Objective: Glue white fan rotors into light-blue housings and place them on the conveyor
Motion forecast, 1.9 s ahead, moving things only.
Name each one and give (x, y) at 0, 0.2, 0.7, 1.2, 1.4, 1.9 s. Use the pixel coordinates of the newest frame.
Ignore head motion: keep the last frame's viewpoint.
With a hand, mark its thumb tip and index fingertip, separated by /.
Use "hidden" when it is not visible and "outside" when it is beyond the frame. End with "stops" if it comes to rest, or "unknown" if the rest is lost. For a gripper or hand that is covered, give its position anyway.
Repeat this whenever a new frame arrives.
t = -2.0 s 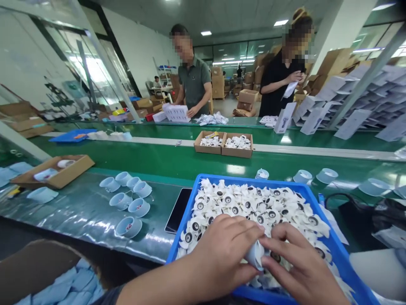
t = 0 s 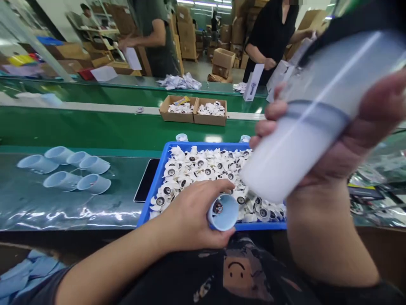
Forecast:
white glue bottle with green cap: (320, 114) (310, 124) (326, 144) (360, 170) stops
light-blue fan housing: (223, 212) (238, 217) (236, 226) (145, 197) (149, 201) (158, 190)
left hand: (228, 227)/(231, 191) (258, 243)/(244, 202) (250, 248)/(243, 203) (161, 206)/(157, 182) (167, 209)/(163, 182) (172, 203)/(172, 174)

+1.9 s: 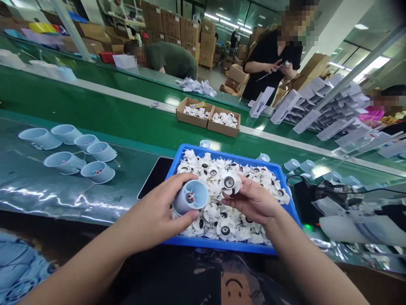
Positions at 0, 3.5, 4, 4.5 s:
white glue bottle with green cap: (368, 230) (364, 242) (358, 237) (371, 247)
light-blue fan housing: (192, 197) (299, 160) stops
right hand: (235, 185)/(227, 183) outside/(357, 219) (402, 268)/(367, 219) (402, 262)/(369, 227)

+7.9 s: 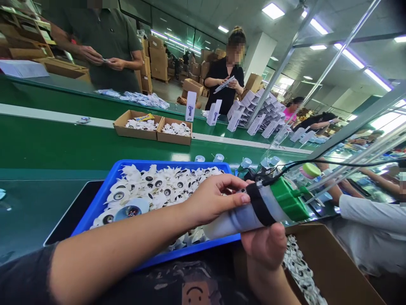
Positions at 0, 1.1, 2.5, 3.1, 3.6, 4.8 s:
white glue bottle with green cap: (255, 208) (225, 175) (254, 183) stops
light-blue fan housing: (132, 211) (161, 225) (103, 206) (101, 205) (159, 226) (153, 156)
left hand: (253, 199)/(249, 190) (163, 245)/(178, 206) (133, 208)/(122, 192) (130, 211)/(116, 189) (171, 242)/(175, 212) (109, 153)/(102, 146)
right hand: (277, 222)/(262, 184) (275, 166)/(231, 148) (191, 223)/(184, 221) (190, 214)/(189, 211) (180, 222)/(179, 212) unknown

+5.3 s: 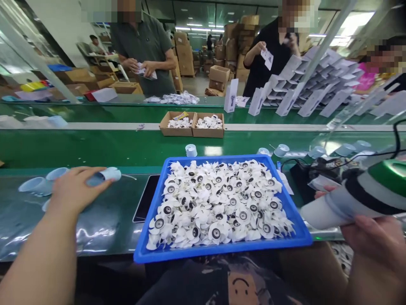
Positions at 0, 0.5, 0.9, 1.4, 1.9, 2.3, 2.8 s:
white glue bottle with green cap: (358, 197) (340, 206) hidden (314, 193) (320, 198) stops
light-blue fan housing: (105, 176) (189, 216) (236, 244) (220, 218) (174, 196) stops
left hand: (112, 178)/(106, 174) (204, 227)/(201, 195) (248, 261)/(245, 232) (230, 233)/(228, 204) (192, 199)/(183, 185) (190, 203)/(182, 186) (191, 203)/(183, 187)

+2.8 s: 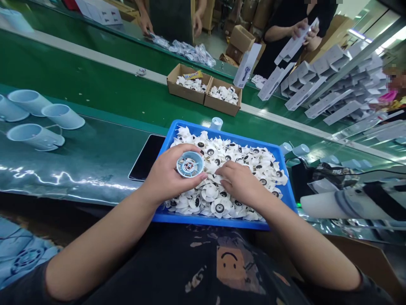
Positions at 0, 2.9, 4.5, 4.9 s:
white glue bottle with green cap: (358, 203) (403, 222) (355, 187) (355, 187)
light-blue fan housing: (190, 164) (211, 124) stops
light-blue fan housing: (36, 136) (170, 156) (182, 171) (181, 171)
left hand: (206, 173)/(199, 155) (179, 168)/(174, 132) (199, 180)/(192, 159) (196, 182)/(189, 160)
right hand: (225, 181)/(217, 175) outside/(371, 188) unknown

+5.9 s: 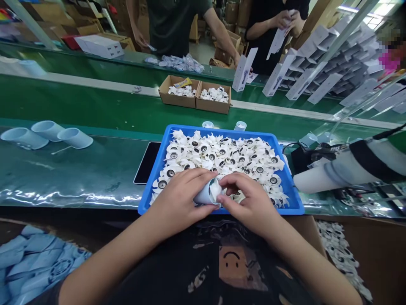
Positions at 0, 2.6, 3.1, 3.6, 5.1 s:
white glue bottle with green cap: (355, 168) (342, 185) (370, 161) (319, 138) hidden
light-blue fan housing: (208, 125) hidden hidden (234, 196) hidden
light-blue fan housing: (207, 192) hidden hidden (185, 104) (185, 104)
right hand: (221, 196)/(220, 186) (334, 186)/(347, 173) outside/(370, 134) outside/(328, 90) unknown

